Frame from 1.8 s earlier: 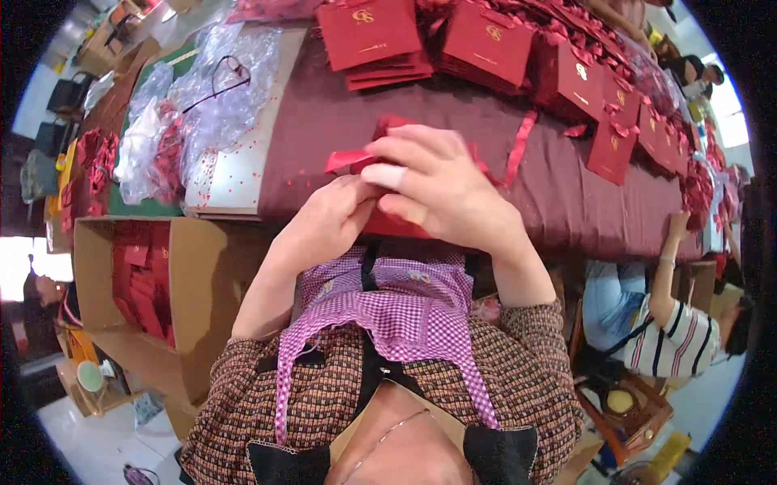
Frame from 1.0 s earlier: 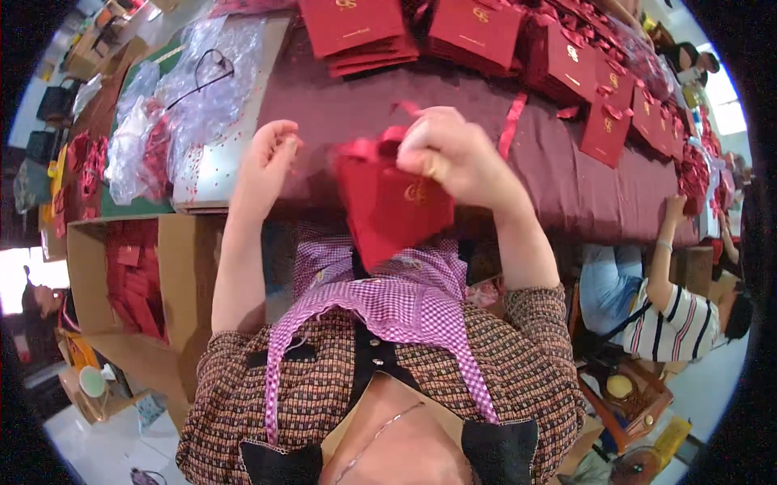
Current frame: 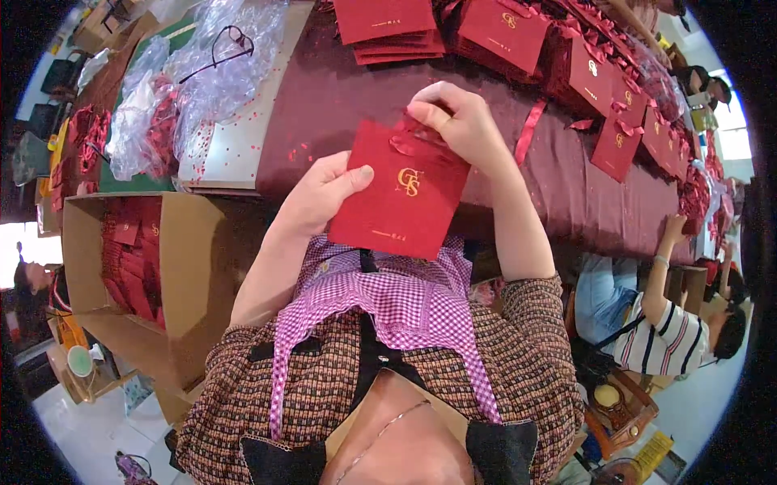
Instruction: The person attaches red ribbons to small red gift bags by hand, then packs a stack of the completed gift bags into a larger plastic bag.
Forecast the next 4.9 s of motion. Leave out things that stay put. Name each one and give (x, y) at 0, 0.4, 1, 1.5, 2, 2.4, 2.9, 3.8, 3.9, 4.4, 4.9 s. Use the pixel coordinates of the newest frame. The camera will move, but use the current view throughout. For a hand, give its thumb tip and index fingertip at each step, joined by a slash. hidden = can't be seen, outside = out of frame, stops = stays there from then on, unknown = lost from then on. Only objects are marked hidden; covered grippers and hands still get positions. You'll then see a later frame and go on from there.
red gift bag with gold logo: (398, 194) (317, 141) (326, 138) (325, 139) (324, 136) (324, 136) (316, 127) outside outside outside (396, 3)
loose red satin ribbon: (526, 139) (506, 159) (553, 176) (552, 175) (550, 174) (550, 175) (563, 176) stops
left hand: (368, 167)/(384, 163) (284, 132)/(289, 120) (293, 136)/(293, 124) (292, 135)/(292, 124) (291, 132)/(292, 121) (290, 133)/(290, 123) (278, 134)/(293, 129) outside outside outside outside/(347, 20)
right hand: (421, 106)/(423, 103) (516, 145)/(519, 133) (571, 170)/(575, 163) (571, 170)/(573, 165) (570, 170)/(571, 164) (572, 172)/(576, 167) (581, 182)/(589, 173) outside outside outside/(441, 1) (434, 1)/outside

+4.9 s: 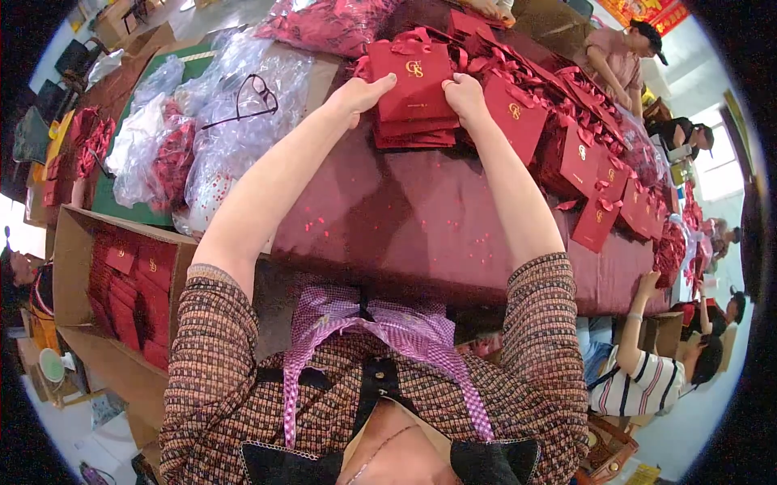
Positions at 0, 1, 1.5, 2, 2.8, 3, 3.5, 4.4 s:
red gift bag with gold logo: (413, 80) (403, 82) (391, 97) (343, 122) (314, 134) (335, 145) (305, 136) (352, 189)
stack of red gift bags: (414, 109) (410, 101) (403, 111) (370, 136) (343, 144) (361, 159) (344, 153) (388, 202)
red gift bag with gold logo: hidden hidden hidden (429, 119) (409, 129) (423, 149) (449, 208) hidden
left hand: (397, 72)/(365, 91) (401, 79)/(394, 96) (381, 96)/(383, 98) (324, 125)/(335, 118) (293, 144)/(303, 136) (316, 150)/(325, 138) (298, 154)/(315, 147) (334, 187)/(340, 167)
right hand: (446, 80)/(448, 74) (429, 77)/(443, 86) (414, 100)/(425, 95) (440, 133)/(431, 128) (407, 132)/(431, 113) (425, 143)/(422, 131) (480, 199)/(481, 184) (442, 181)/(434, 169)

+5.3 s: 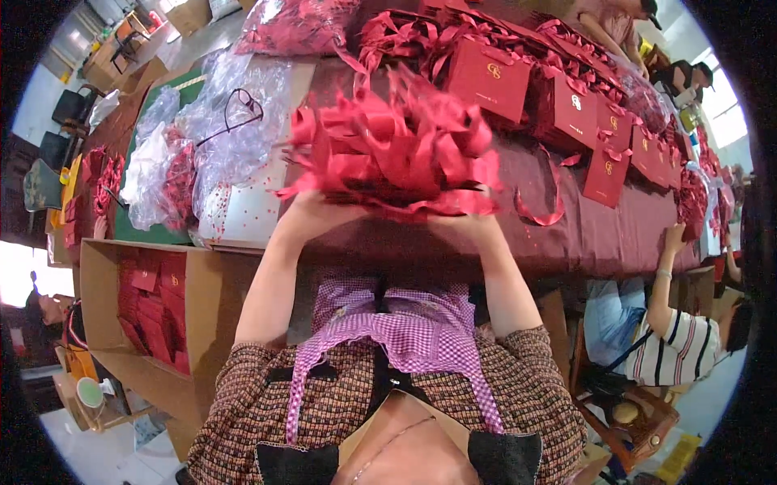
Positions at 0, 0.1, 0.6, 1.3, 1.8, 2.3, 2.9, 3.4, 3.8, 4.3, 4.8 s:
stack of red gift bags: (391, 158) (392, 160) (391, 163) (387, 156) (383, 148) (404, 153) (404, 154) (406, 164) (401, 164) (419, 166) (416, 157)
left hand: (364, 211)/(359, 182) (374, 212)/(370, 184) (375, 197)/(372, 172) (369, 180)/(360, 156) (369, 177)/(360, 147) (443, 221)/(454, 229) (402, 136)/(356, 102) (412, 134)/(363, 81) (387, 176)/(378, 108) (398, 167)/(385, 123) (398, 178)/(378, 115)
right hand: (417, 223)/(428, 165) (417, 210)/(434, 160) (418, 194)/(426, 168) (436, 158)/(415, 145) (400, 188)/(420, 140) (431, 160)/(427, 110) (428, 164)/(421, 104) (423, 165)/(409, 117) (424, 165)/(409, 125) (443, 177)/(430, 100) (430, 183)/(468, 124)

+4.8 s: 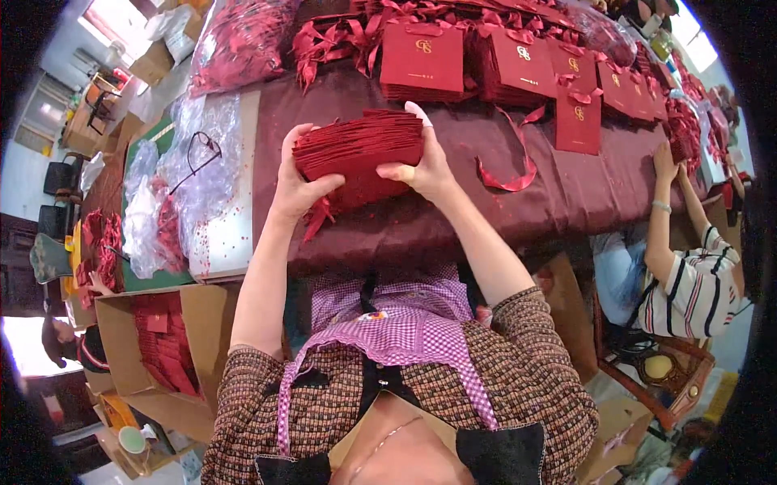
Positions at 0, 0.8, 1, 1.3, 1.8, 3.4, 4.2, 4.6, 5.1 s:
stack of red gift bags: (358, 155) (342, 162) (342, 161) (345, 172) (333, 189) (333, 187) (250, 117) (265, 114) (276, 103)
left hand: (344, 180)/(311, 125) (336, 186)/(305, 147) (331, 177)/(306, 148) (337, 183)/(313, 156) (337, 189)/(311, 160) (302, 155)/(316, 138) (249, 103)/(249, 93) (282, 105)/(272, 88) (286, 106)/(275, 88)
right hand: (378, 177)/(407, 107) (356, 177)/(382, 134) (357, 171)/(382, 130) (365, 176)/(386, 141) (364, 205)/(345, 118) (395, 151)/(397, 157) (281, 97)/(282, 98) (287, 103)/(290, 106) (336, 132)/(338, 116)

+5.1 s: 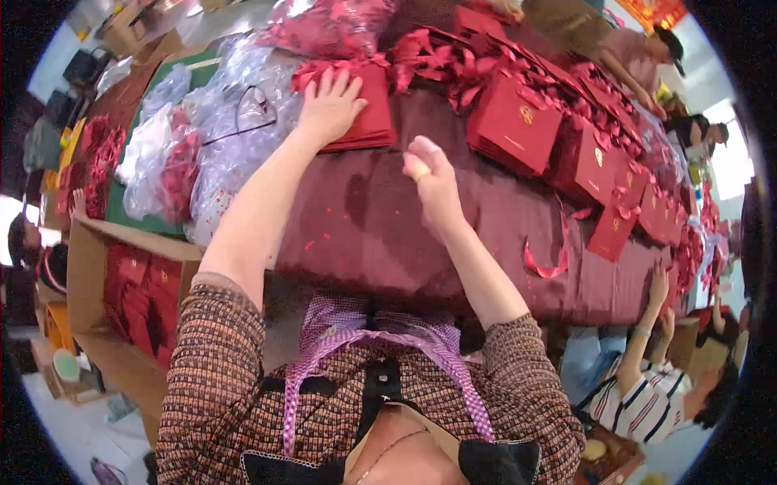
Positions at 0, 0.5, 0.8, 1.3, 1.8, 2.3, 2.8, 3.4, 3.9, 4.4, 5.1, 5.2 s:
red gift bag with gold logo: (612, 232) (612, 232) (612, 232) (611, 229) (679, 223) (647, 196) (642, 200) (642, 208) stops
left hand: (361, 104)/(355, 78) (337, 103)/(339, 80) (330, 97)/(331, 74) (328, 83)/(330, 60) (407, 80)/(413, 60) (634, 208)/(639, 197) (606, 190)/(619, 174) (592, 185)/(604, 171) (601, 184)/(613, 170) (620, 213)/(630, 205) (330, 267)/(329, 250) (327, 266)/(324, 248)
right hand: (408, 157)/(413, 140) (458, 231)/(461, 215) (621, 241)/(633, 240) (624, 239)/(622, 230) (677, 238)/(674, 234) (633, 182)/(635, 181) (637, 200)/(643, 198) (633, 232)/(633, 227) (619, 233)/(621, 228) (620, 231)/(622, 226) (635, 236)/(640, 230) (632, 246)/(636, 237)

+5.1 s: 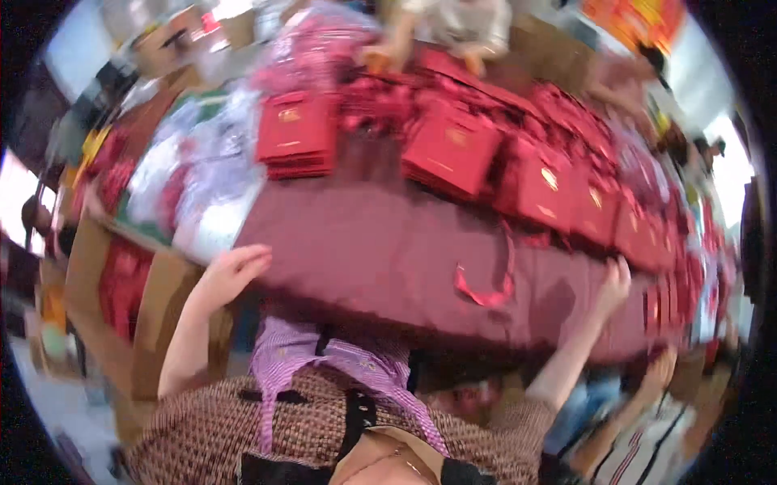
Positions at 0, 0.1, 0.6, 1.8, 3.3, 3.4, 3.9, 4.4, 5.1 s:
white plastic bag: (155, 170) (155, 170) (155, 170) (160, 163) (165, 160) (163, 159) (181, 132) (169, 131) (162, 99)
left hand: (261, 264)/(266, 252) (258, 263)/(261, 249) (156, 246)/(158, 232) (179, 171)/(175, 168) (182, 166)/(183, 168) (180, 163)/(182, 166) (186, 128)/(178, 136) (167, 91)/(166, 98) (146, 58)/(145, 70)
right hand: (615, 263)/(622, 256) (608, 273)/(613, 263) (391, 284)/(387, 276) (303, 257)/(301, 242) (335, 291)/(340, 280) (331, 289)/(334, 277) (314, 265)/(309, 255) (307, 260)/(304, 248) (305, 254)/(300, 241)

